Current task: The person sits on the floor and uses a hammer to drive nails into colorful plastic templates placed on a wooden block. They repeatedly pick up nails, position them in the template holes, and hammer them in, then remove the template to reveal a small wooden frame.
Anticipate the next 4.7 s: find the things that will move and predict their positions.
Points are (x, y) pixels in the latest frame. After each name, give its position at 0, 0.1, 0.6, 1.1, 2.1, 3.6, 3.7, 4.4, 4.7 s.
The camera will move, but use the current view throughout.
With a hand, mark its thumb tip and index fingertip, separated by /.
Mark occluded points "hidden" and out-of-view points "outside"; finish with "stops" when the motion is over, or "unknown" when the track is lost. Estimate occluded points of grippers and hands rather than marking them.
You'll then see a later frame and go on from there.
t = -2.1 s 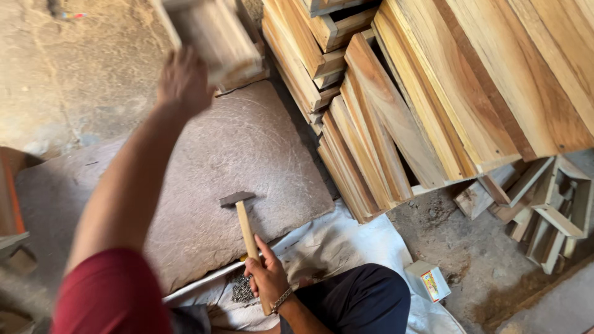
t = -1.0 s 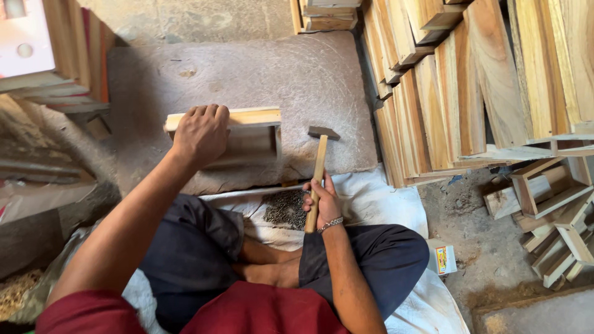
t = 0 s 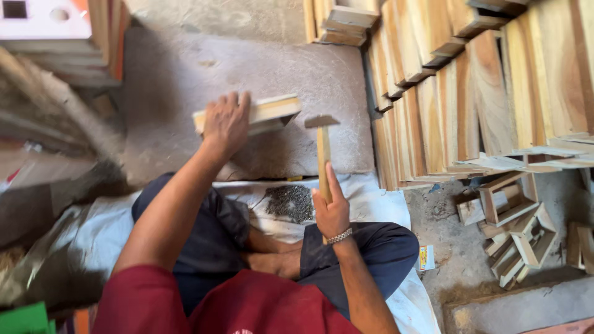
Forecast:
wooden-handled hammer: (324, 160) (321, 181) (268, 170) (259, 156) (318, 159) (326, 155) stops
small wooden box frame: (249, 115) (255, 114) (269, 116) (281, 117) (256, 137) stops
red plastic plate with cutouts: hidden hidden hidden hidden outside (254, 134) (253, 135) (257, 129) (256, 128)
left hand: (242, 117)/(246, 95) (247, 125)/(249, 91) (233, 135)/(226, 118) (243, 137)/(233, 123) outside (226, 140)/(213, 128) (220, 138)/(210, 130) (213, 115)/(213, 109) (213, 113)/(214, 108)
right hand: (316, 190)/(331, 165) (313, 205)/(328, 178) (280, 212)/(286, 179) (267, 192)/(271, 164) (311, 174)/(319, 158) (302, 164)/(315, 142) (292, 162)/(306, 136) (291, 156)/(289, 141) (290, 155)/(288, 142)

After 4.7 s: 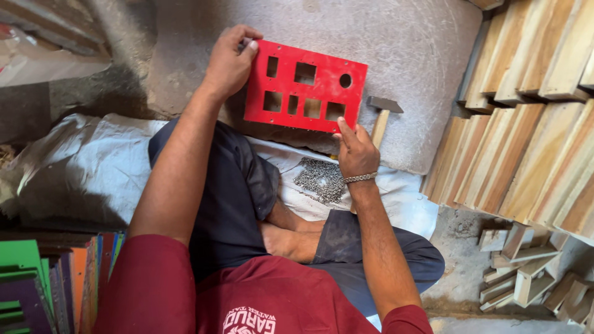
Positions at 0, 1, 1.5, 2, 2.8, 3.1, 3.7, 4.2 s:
wooden-handled hammer: (378, 135) (378, 135) (378, 135) (378, 135) (372, 149) (372, 148) (373, 154) (367, 126)
left hand: (254, 46)/(257, 38) (250, 96)/(247, 98) (315, 198)/(321, 192) (327, 200)/(323, 199) (342, 67)/(345, 63) (344, 65)/(348, 62) (350, 71)/(351, 70) (342, 72)/(349, 50)
right hand: (335, 136)/(340, 119) (323, 140)/(362, 110) (353, 194)/(385, 177) (358, 186)/(384, 172) (356, 183)/(379, 168) (355, 182)/(373, 167) (365, 180)/(372, 161) (358, 164)/(377, 142)

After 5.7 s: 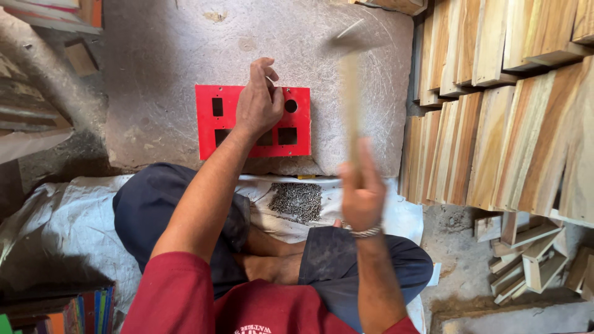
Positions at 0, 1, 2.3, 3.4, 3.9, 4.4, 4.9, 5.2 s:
wooden-handled hammer: (352, 107) (342, 170) (351, 164) (288, 155) (257, 117) (255, 120) (442, 156) (272, 132)
left hand: (277, 89)/(269, 60) (292, 138)/(294, 127) (209, 78)/(210, 73) (219, 82)/(218, 74) (216, 79)/(181, 47) (216, 79)/(178, 47) (201, 88)/(179, 56) (198, 85)/(181, 59)
right hand: (348, 167)/(366, 141) (336, 192)/(347, 173) (343, 187)/(355, 167) (291, 196)/(303, 169) (266, 160)/(268, 129) (265, 160)/(265, 130) (256, 156)/(258, 130) (272, 179)/(281, 154)

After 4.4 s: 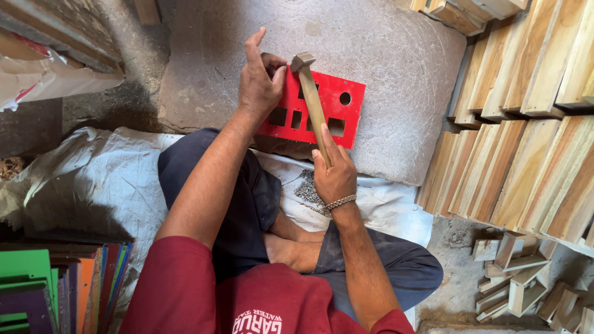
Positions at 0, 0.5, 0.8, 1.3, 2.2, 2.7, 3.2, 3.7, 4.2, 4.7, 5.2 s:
wooden-handled hammer: (315, 111) (492, 182) (322, 130) (333, 202) (380, 207) (403, 209) (408, 207) (410, 205) (416, 197) (426, 170) (426, 170)
left hand: (283, 66)/(260, 28) (265, 71)/(257, 37) (264, 67)/(258, 40) (280, 78)/(276, 62) (266, 104)/(249, 87) (319, 209)/(320, 206) (330, 211)/(331, 207) (333, 195)/(329, 190) (338, 95)/(338, 91) (343, 82)/(344, 80) (337, 87)/(343, 83)
right hand: (315, 151)/(324, 123) (310, 145)/(320, 121) (317, 170)/(332, 148) (313, 225)/(329, 199) (342, 208)/(359, 184) (363, 201)/(374, 184) (367, 199)/(377, 182) (368, 199)/(378, 180) (368, 198)/(378, 180) (369, 170)/(382, 158) (348, 93)/(349, 83)

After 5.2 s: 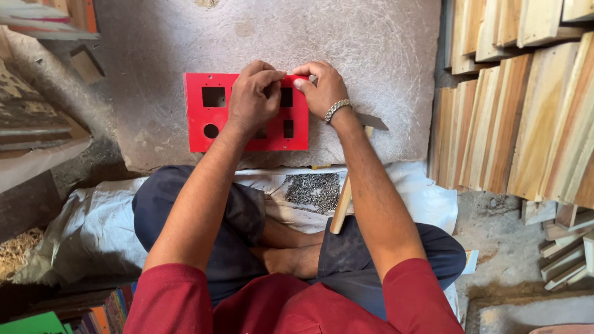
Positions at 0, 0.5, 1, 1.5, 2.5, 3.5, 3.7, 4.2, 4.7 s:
wooden-handled hammer: (349, 176) (356, 171) (349, 176) (302, 143) (336, 123) (342, 190) (353, 204) (362, 214) (355, 204)
left hand: (277, 84)/(281, 78) (281, 82)/(281, 79) (278, 83)/(266, 56) (279, 85)/(261, 57) (267, 85)/(257, 53) (272, 83)/(270, 59) (275, 95)/(272, 67) (314, 213)/(313, 211) (284, 185)/(290, 179)
right hand: (298, 83)/(297, 71) (336, 187)/(347, 180) (332, 195)/(351, 169) (314, 171)/(323, 139) (354, 167)/(369, 147) (333, 199)/(353, 173) (344, 198)/(358, 173) (350, 196)/(362, 171) (351, 191)/(363, 166)

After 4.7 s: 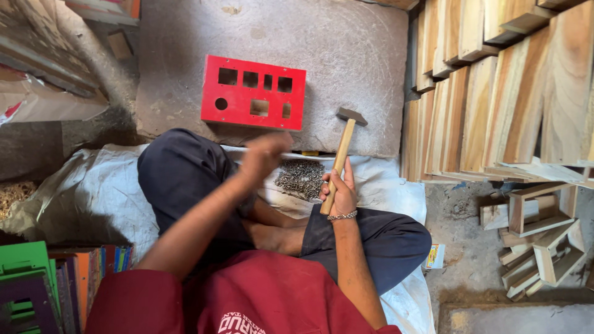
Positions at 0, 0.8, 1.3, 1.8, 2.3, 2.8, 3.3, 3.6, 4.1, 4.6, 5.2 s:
wooden-handled hammer: (341, 156) (342, 146) (282, 107) (261, 85) (261, 75) (257, 83) (437, 101) (252, 72) (314, 125) (337, 142) (348, 157)
small wooden box frame: (253, 97) (253, 97) (253, 97) (253, 97) (253, 97) (253, 97) (253, 97) (253, 97) (253, 97) (277, 117) (290, 124)
red plastic plate with cutouts: (253, 93) (253, 93) (253, 93) (253, 93) (253, 93) (253, 93) (253, 93) (253, 93) (253, 93) (277, 113) (291, 120)
left hand: (279, 157)/(286, 150) (234, 57)/(235, 56) (234, 58)/(236, 55) (232, 60)/(214, 30) (232, 60)/(210, 30) (231, 59)/(208, 28) (217, 63)/(206, 35) (215, 61)/(206, 39) (207, 58)/(195, 39) (261, 137)/(224, 115) (258, 149)/(277, 146)
right hand: (336, 172)/(346, 156) (328, 173)/(347, 154) (281, 143)/(291, 117) (269, 123)/(271, 93) (268, 119)/(270, 88) (267, 122)/(268, 92) (272, 107)/(280, 78) (260, 114)/(260, 86) (304, 156)/(321, 133) (327, 166)/(345, 144) (337, 172)/(353, 156)

